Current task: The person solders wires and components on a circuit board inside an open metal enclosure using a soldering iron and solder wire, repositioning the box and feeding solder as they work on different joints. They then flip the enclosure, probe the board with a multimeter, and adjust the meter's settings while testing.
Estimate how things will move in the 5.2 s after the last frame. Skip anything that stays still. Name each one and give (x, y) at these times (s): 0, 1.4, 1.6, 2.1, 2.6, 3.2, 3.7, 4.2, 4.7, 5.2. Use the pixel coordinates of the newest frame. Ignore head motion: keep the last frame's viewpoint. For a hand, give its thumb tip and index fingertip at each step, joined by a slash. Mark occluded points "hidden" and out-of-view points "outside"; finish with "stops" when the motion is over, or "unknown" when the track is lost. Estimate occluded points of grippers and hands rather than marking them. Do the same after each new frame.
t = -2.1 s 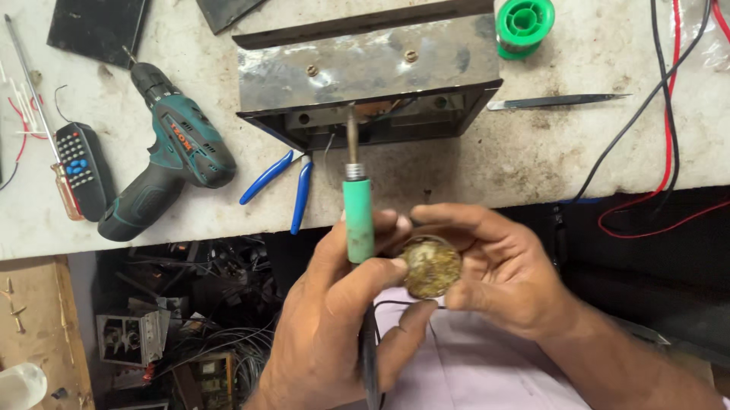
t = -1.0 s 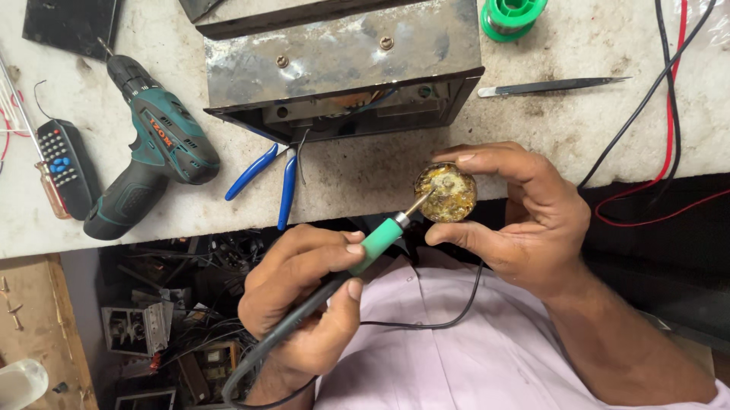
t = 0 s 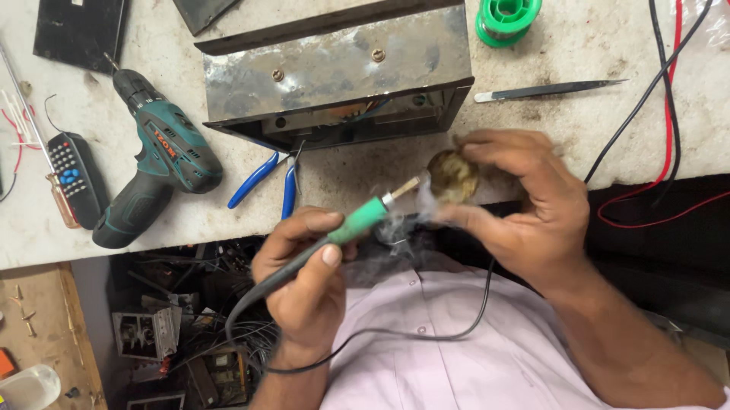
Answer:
green and black soldering iron: (340, 236) (372, 180) (371, 172) (370, 161) stops
round tin of flux: (453, 177) (471, 144) stops
left hand: (330, 248)/(332, 213) (369, 198)/(369, 145) (363, 189)/(365, 140) (370, 176)/(377, 123) (365, 179)/(370, 126) (365, 184)/(373, 128) (361, 179)/(368, 128) (359, 177)/(365, 126) (358, 178)/(365, 129) (368, 178)/(374, 127)
right hand: (434, 215)/(470, 156) (445, 128)/(463, 85) (446, 127)/(462, 87) (445, 122)/(463, 73) (450, 125)/(463, 69) (443, 123)/(458, 62) (446, 123)/(458, 67) (445, 124)/(460, 70) stops

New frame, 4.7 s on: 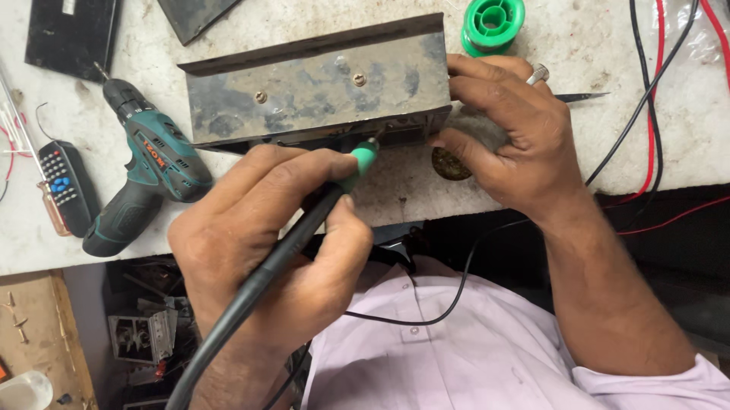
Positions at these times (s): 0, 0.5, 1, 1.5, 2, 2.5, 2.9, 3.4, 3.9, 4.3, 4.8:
green and black soldering iron: (341, 188) (344, 188) (340, 195) (341, 187) (347, 189) (309, 278) (299, 312) (297, 318) (291, 313) (296, 312) (386, 280)
green solder wire spool: (492, 24) (492, 24) (492, 24) (492, 24) (492, 24) (492, 24) (492, 24) (492, 24) (492, 24) (492, 24) (510, 245)
left hand: (335, 204)/(340, 157) (343, 204)/(348, 156) (336, 209)/(340, 157) (336, 203)/(341, 157) (341, 212)/(345, 161) (314, 286)/(304, 245) (307, 325)/(294, 292) (309, 328)/(292, 293) (303, 319)/(285, 286) (323, 308)/(301, 271) (427, 308)/(426, 279)
right hand: (428, 140)/(443, 91) (429, 142)/(442, 94) (426, 142)/(443, 95) (428, 142)/(443, 97) (427, 140)/(446, 99) (438, 145)/(466, 126) (397, 186)/(407, 188) (391, 146)/(419, 156) (440, 174)/(471, 173) (474, 76)/(490, 8) (498, 287)/(511, 231)

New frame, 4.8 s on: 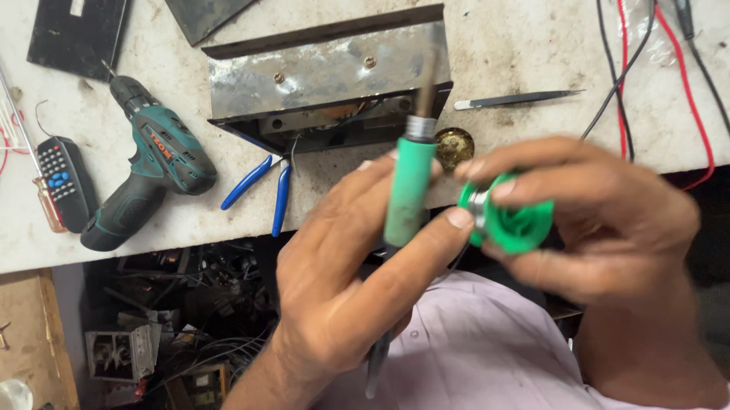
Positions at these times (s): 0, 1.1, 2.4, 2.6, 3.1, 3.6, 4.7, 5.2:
green and black soldering iron: (401, 233) (332, 271) (332, 176) (341, 169) (348, 164) (350, 161) stops
green solder wire spool: (508, 212) (541, 169) (507, 157) (503, 156) (499, 158) (499, 156) (500, 155) (492, 154)
left hand: (438, 262)/(441, 225) (373, 276)/(370, 249) (343, 177)/(321, 157) (353, 168)/(335, 154) (363, 159)/(345, 145) stops
right hand: (499, 250)/(510, 189) (497, 159)/(512, 146) (457, 141)/(474, 127) (454, 138)/(469, 126) (457, 143)/(468, 132) (457, 140)/(471, 131) (456, 138)/(470, 127) (453, 139)/(464, 128)

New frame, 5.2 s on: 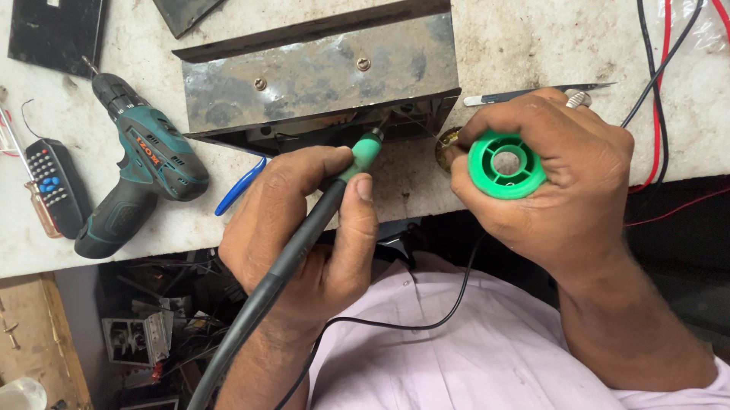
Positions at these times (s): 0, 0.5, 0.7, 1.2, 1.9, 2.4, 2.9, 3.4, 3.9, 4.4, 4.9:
green solder wire spool: (506, 164) (506, 164) (507, 164) (510, 165) (633, 103) (563, 74) (557, 80) (554, 81) stops
right hand: (462, 148)/(475, 138) (458, 149)/(474, 141) (459, 148)/(472, 142) (460, 148)/(476, 140) (562, 77)/(592, 68) (525, 68)/(545, 57) (525, 75)/(543, 64) (526, 83)/(539, 74) (523, 82)/(537, 75) (525, 85)/(537, 80) (525, 86)/(536, 82)

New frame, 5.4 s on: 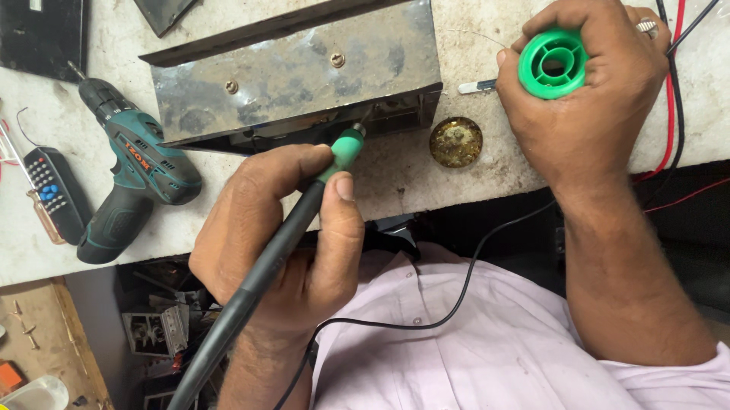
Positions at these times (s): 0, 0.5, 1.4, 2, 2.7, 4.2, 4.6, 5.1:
green and black soldering iron: (326, 178) (330, 177) (203, 229) (304, 201) (264, 250) (305, 182) (288, 190) (290, 189)
green solder wire spool: (553, 64) (552, 63) (543, 51) stops
left hand: (340, 170)/(318, 160) (345, 170)/(320, 155) (253, 199)/(229, 191) (362, 176)/(336, 169) (277, 247)/(248, 217) (315, 189)/(310, 158) (305, 199)/(290, 166) (309, 197)/(292, 178)
right hand: (525, 68)/(536, 64) (510, 58)/(536, 45) (368, 208)/(366, 194) (399, 169)/(373, 164) (382, 151)/(372, 147) (388, 151)/(377, 141) (414, 138)/(417, 131) (402, 131)/(412, 123)

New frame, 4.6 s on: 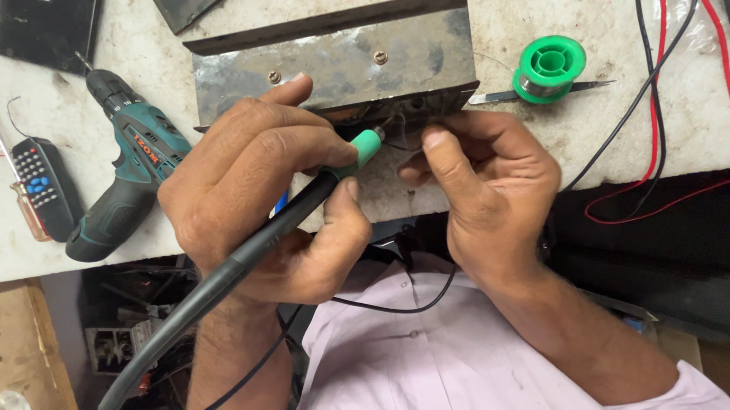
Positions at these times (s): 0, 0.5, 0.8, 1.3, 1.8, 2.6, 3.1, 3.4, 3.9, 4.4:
green and black soldering iron: (336, 173) (336, 173) (338, 171) (333, 173) (335, 169) (355, 159) (357, 156) (354, 152) (351, 125) (360, 138)
left hand: (349, 184)/(343, 149) (353, 182)/(340, 163) (354, 182)/(341, 159) (350, 184)/(340, 152) (344, 181)/(338, 157) (364, 168)/(357, 130) (368, 164)/(359, 129) (366, 162)/(353, 131) (382, 122)/(349, 112) (386, 140)/(349, 135)
right hand: (438, 139)/(439, 132) (428, 131)/(441, 122) (422, 143)/(423, 123) (424, 163)/(418, 139) (429, 146)/(429, 139) (429, 140)/(438, 131) (428, 136)/(435, 130) (428, 138)/(435, 131) (431, 130)/(440, 120) (434, 137)/(439, 129)

